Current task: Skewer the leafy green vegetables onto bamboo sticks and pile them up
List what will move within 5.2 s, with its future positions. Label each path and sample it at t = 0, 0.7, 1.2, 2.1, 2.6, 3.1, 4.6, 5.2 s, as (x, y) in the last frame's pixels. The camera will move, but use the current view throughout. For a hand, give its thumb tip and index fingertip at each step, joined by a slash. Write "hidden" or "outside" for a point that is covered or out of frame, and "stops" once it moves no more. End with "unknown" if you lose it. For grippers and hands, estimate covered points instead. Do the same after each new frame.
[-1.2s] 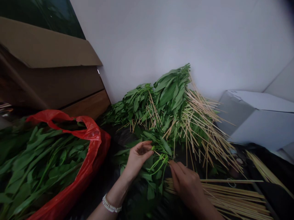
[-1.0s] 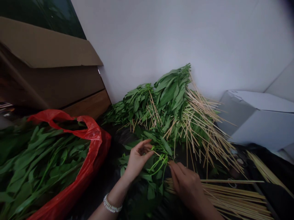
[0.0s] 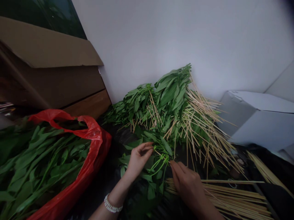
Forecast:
bamboo skewer with leafy greens: (164, 158) (163, 158) (163, 160) (155, 177) (156, 174) (162, 165) (164, 159) (164, 159)
leafy green sprig: (148, 151) (148, 153) (150, 160) hidden hidden hidden hidden hidden
leafy green sprig: hidden hidden hidden (139, 148) (142, 147) (143, 151) (146, 152) (147, 152)
left hand: (154, 150)/(154, 144) (153, 148)/(155, 145) (160, 156)/(159, 158) (151, 148)/(158, 148) (150, 145)/(153, 143) (150, 150)/(149, 142) (155, 152)/(154, 147) (154, 151)/(154, 148)
right hand: (174, 168)/(169, 162) (175, 169)/(169, 164) (175, 172)/(168, 165) (166, 187)/(161, 179) (167, 182)/(162, 174) (170, 172)/(167, 167) (173, 169)/(168, 163) (174, 168)/(169, 164)

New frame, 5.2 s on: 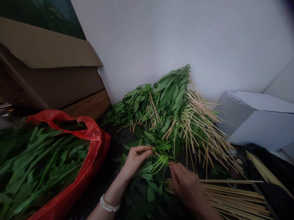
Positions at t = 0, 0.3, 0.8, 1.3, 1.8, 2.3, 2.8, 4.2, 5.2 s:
bamboo skewer with leafy greens: (164, 159) (163, 160) (162, 162) (159, 165) (155, 175) (157, 174) (161, 164) (162, 161) (156, 173)
leafy green sprig: (146, 152) (146, 153) (146, 157) (146, 167) hidden hidden hidden hidden hidden
leafy green sprig: hidden hidden hidden hidden (140, 154) (140, 148) (145, 150) (149, 160) hidden
left hand: (153, 151)/(154, 148) (154, 153)/(155, 149) (154, 154)/(153, 153) (150, 155)/(152, 149) (145, 157)/(140, 161) (145, 151)/(142, 153) (148, 148)/(149, 146) (155, 155)/(155, 155) (147, 157)/(152, 150)
right hand: (173, 168)/(169, 164) (173, 169)/(168, 165) (173, 172)/(167, 166) (170, 174)/(165, 169) (168, 182)/(162, 176) (167, 180)/(162, 174) (170, 172)/(166, 168) (173, 171)/(168, 168) (168, 181)/(163, 174)

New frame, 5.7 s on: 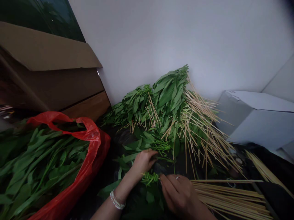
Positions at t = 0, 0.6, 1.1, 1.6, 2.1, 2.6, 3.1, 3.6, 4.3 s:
bamboo skewer with leafy greens: (152, 178) (155, 170) (160, 161) (161, 158) (162, 158) (161, 160) (147, 149) (163, 117) (175, 35)
leafy green sprig: (149, 159) (138, 143) (143, 148) (145, 153) (146, 154) (148, 158) hidden hidden hidden
left hand: (155, 160)/(159, 155) (143, 143)/(142, 135) (147, 146)/(148, 143) (152, 151)/(153, 149) (154, 153)/(155, 152) (156, 157)/(153, 156) (144, 147)/(143, 138) (146, 152)/(143, 138) (144, 150)/(139, 135)
right hand: (165, 186)/(159, 179) (167, 177)/(161, 173) (170, 171)/(166, 166) (172, 168)/(167, 163) (173, 169)/(167, 164) (173, 172)/(166, 165) (177, 165)/(173, 159) (195, 145)/(191, 139) (198, 73)/(195, 68)

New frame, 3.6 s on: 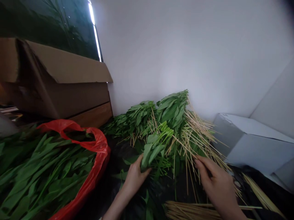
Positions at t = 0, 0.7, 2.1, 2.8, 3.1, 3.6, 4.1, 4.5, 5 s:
bamboo skewer with leafy greens: (168, 133) (182, 71) (187, 94) stops
thin bamboo skewer: hidden hidden hidden hidden hidden hidden (187, 198) (182, 182) (174, 171)
left hand: (149, 168)/(146, 152) (147, 165)/(143, 149) (149, 165)/(147, 152) (152, 172)/(157, 169) (155, 177)/(156, 178) (154, 174)/(156, 174) (153, 170)/(156, 167) (150, 171)/(155, 164) (147, 168)/(152, 168)
right hand: (199, 163)/(195, 157) (198, 100)/(196, 95) unknown

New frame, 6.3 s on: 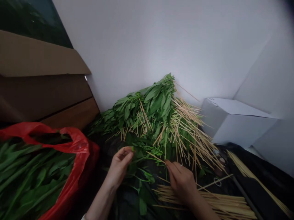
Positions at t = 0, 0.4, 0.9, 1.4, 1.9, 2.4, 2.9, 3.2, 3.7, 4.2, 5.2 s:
thin bamboo skewer: (163, 161) (159, 162) (158, 164) (159, 163) (158, 164) (159, 163) (159, 165) (158, 164) (158, 164) (158, 166) (158, 167)
leafy green sprig: (130, 153) (137, 159) (136, 160) (135, 158) (137, 159) (136, 157) (136, 158) (137, 159) (137, 159) (138, 161) (142, 171)
left hand: (133, 153)/(132, 151) (140, 155)/(142, 152) (143, 158)/(144, 154) (142, 158)/(142, 152) (144, 160)/(145, 154) (142, 156)/(141, 153) (144, 158)/(143, 154) (144, 159)/(143, 155) (143, 159)/(143, 155) (143, 160)/(144, 156) (146, 160)/(147, 161)
right hand: (172, 169)/(165, 161) (170, 173)/(163, 163) (170, 173)/(161, 164) (170, 173)/(162, 164) (170, 172)/(161, 163) (171, 174)/(163, 163) (170, 175)/(162, 164) (171, 175)/(162, 164) (171, 175)/(162, 165) (169, 176)/(161, 166) (170, 178)/(160, 167)

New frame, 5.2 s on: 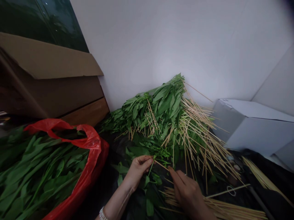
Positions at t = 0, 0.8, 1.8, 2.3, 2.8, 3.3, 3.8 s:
leafy green sprig: (150, 170) (157, 172) (156, 172) (156, 172) (156, 173) (156, 175) (154, 175)
leafy green sprig: hidden (147, 170) (141, 157) (143, 158) (145, 159) (147, 162) (149, 163)
left hand: (155, 160)/(155, 161) (153, 173)/(156, 173) (147, 156)/(147, 152) (148, 156)/(150, 153) (150, 157)/(151, 157) (152, 160)/(152, 162) (153, 161)/(154, 164)

